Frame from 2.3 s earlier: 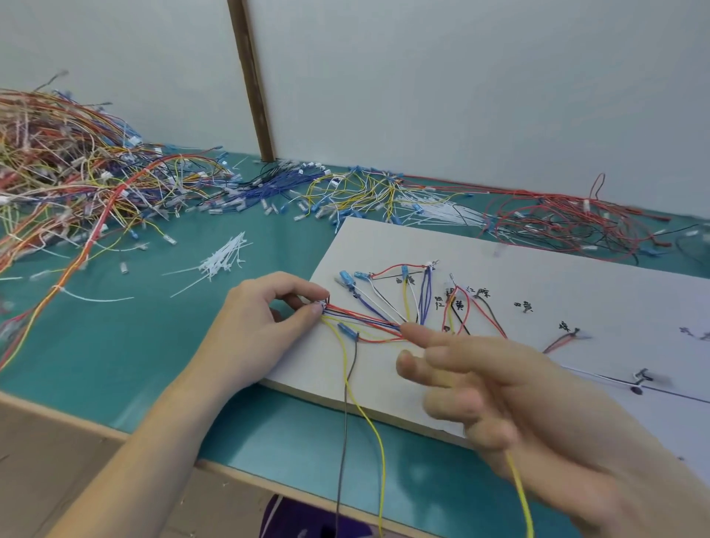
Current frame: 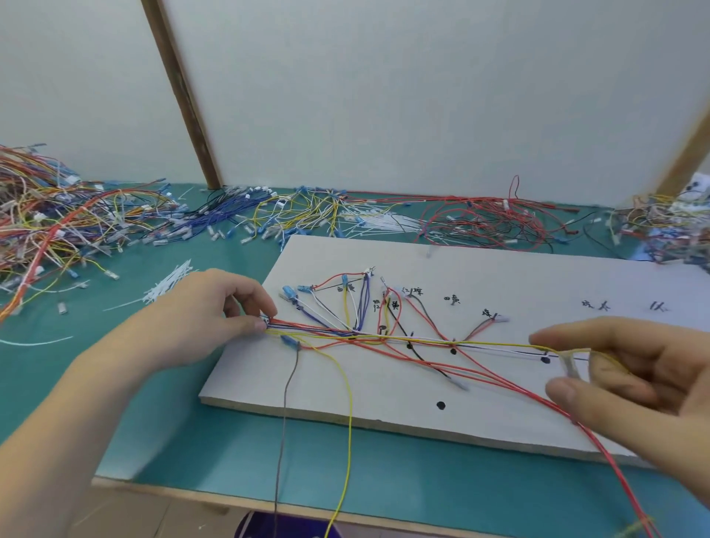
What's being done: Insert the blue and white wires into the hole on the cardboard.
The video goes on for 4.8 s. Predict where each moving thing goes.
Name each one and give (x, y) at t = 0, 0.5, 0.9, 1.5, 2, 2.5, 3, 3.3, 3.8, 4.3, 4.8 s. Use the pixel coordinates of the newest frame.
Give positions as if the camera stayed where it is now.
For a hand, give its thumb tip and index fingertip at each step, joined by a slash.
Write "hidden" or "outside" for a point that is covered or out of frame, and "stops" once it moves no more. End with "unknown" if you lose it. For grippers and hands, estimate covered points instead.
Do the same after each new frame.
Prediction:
long yellow wire: (488, 345) (485, 369) (485, 378) (477, 384) (483, 373) (480, 382) (485, 387) (486, 349) (482, 345) (483, 341) (487, 335)
left hand: (264, 324)/(272, 319) (400, 286)/(397, 282) (389, 287)/(395, 284) (381, 285)/(390, 281) (376, 289)/(391, 291) (371, 285)/(391, 285) (330, 293)/(348, 289) (282, 331)/(287, 310) (338, 309)/(348, 306) (423, 336)/(430, 333) (456, 336)/(461, 337)
right hand: (574, 387)/(531, 331) (563, 401)/(522, 375) (536, 400)/(515, 379) (526, 402)/(508, 389) (563, 415)/(520, 373) (596, 386)/(535, 374) (587, 412)/(557, 393) (592, 355)/(553, 360) (537, 355)/(531, 347) (523, 340)/(519, 343) (513, 336)/(518, 343)

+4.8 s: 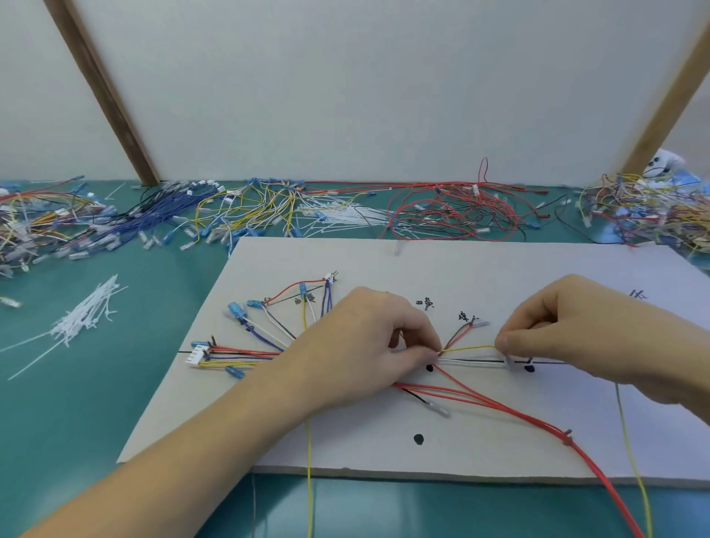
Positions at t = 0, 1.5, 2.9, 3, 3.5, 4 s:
long yellow wire: (466, 348) (446, 356) hidden hidden hidden (480, 385)
right hand: (495, 346)/(500, 355) (414, 297)/(420, 287) unknown

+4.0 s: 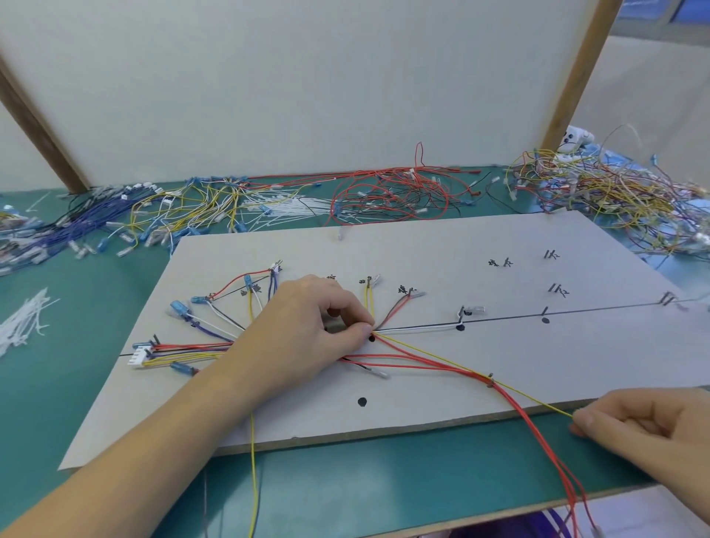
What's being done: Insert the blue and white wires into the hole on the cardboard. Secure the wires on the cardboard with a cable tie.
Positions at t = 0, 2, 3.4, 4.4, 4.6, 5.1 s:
long yellow wire: (433, 355) (268, 333) stops
white cable tie: hidden hidden (274, 300) (305, 316) (321, 293) (285, 267)

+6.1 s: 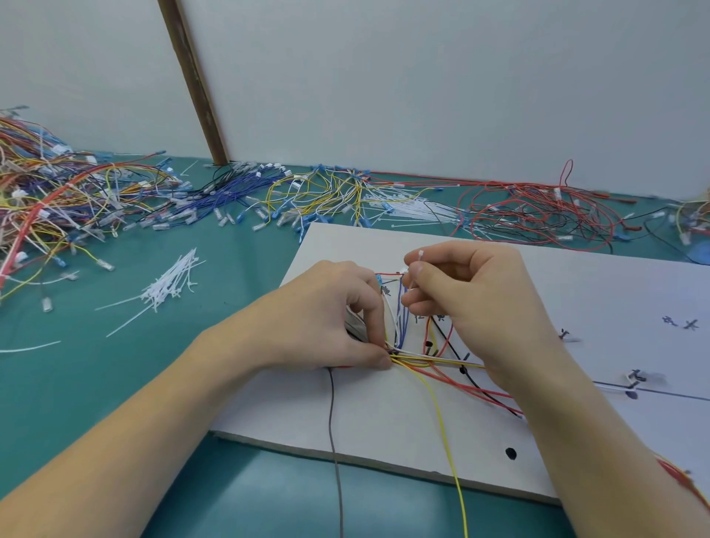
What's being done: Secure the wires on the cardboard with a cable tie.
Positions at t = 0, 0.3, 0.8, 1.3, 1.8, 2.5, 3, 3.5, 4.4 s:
white cable tie: (406, 291) (395, 303) (394, 312) (386, 322) (389, 329) stops
left hand: (393, 363)/(380, 351) (395, 361)/(376, 346) (389, 359)/(380, 348) (386, 356)/(385, 353) (384, 358)/(384, 346) (392, 395)/(396, 372) (411, 367)/(397, 366) (392, 345)/(396, 328) (389, 345)/(394, 327)
right hand: (420, 269)/(410, 266) (404, 280)/(394, 279) (401, 280)/(396, 289) (392, 301)/(391, 314) (391, 308)/(381, 307) (392, 312)/(380, 306) (397, 315)/(383, 315) (393, 317)/(380, 315) (396, 315)/(385, 323)

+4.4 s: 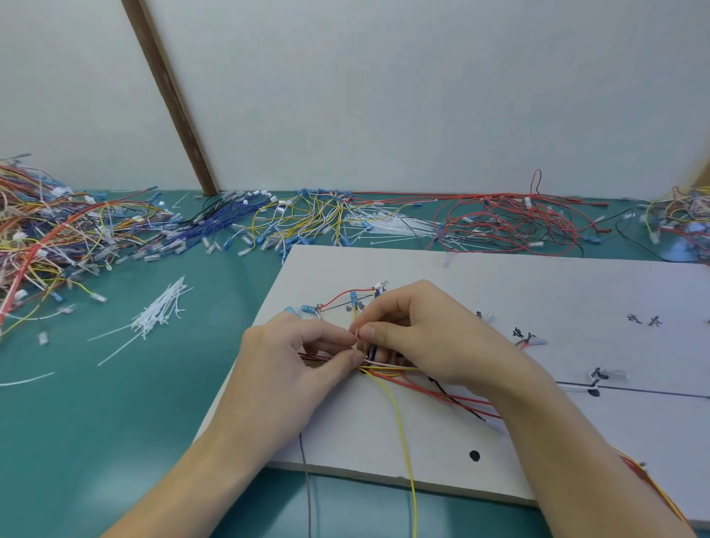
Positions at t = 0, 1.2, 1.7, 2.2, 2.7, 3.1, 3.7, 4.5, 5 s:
left hand: (359, 358)/(360, 341) (358, 351)/(362, 330) (356, 350)/(360, 333) (365, 348)/(361, 341) (365, 344)/(360, 350) (353, 341)/(357, 349) (357, 339)/(351, 353) (361, 355)/(355, 362) (362, 359)/(359, 364)
right hand: (367, 329)/(356, 337) (365, 339)/(356, 336) (360, 322)/(352, 340) (360, 333)/(360, 320) (363, 327)/(360, 310) (356, 312)/(352, 306) (360, 319)/(361, 328) (348, 311)/(353, 325) (354, 308)/(355, 321)

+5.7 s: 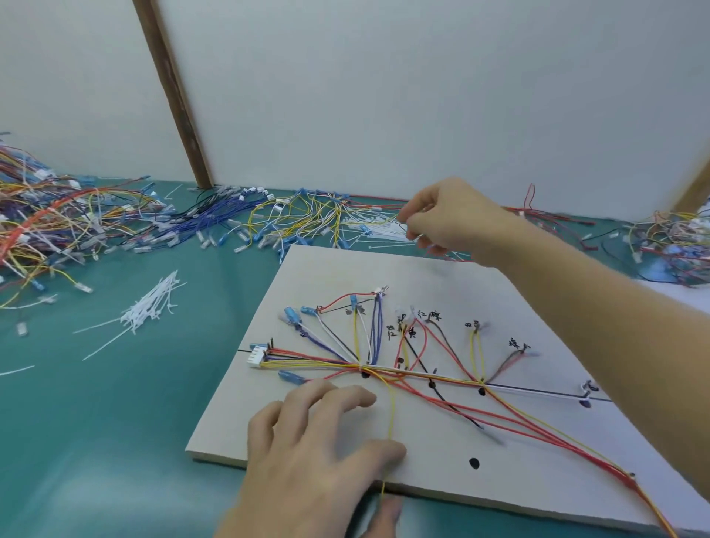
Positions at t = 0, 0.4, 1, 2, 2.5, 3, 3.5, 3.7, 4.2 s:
white cable tie: (383, 232) (366, 235) (408, 209) (414, 308) (423, 299) (455, 287) (451, 339) (453, 353) (428, 399)
left hand: (406, 513)/(404, 469) (369, 461)/(384, 453) (365, 468)/(368, 468) (400, 328)/(399, 315) (402, 330)/(408, 322) (440, 340)/(405, 325) (432, 344)/(409, 325) stops
right hand: (422, 222)/(402, 226) (373, 247)/(366, 243) (407, 177)/(402, 181) (399, 313)/(404, 317) (418, 307)/(415, 301) (448, 283)/(437, 283) (452, 342)/(463, 367) (455, 365)/(464, 386) (432, 407)/(438, 428)

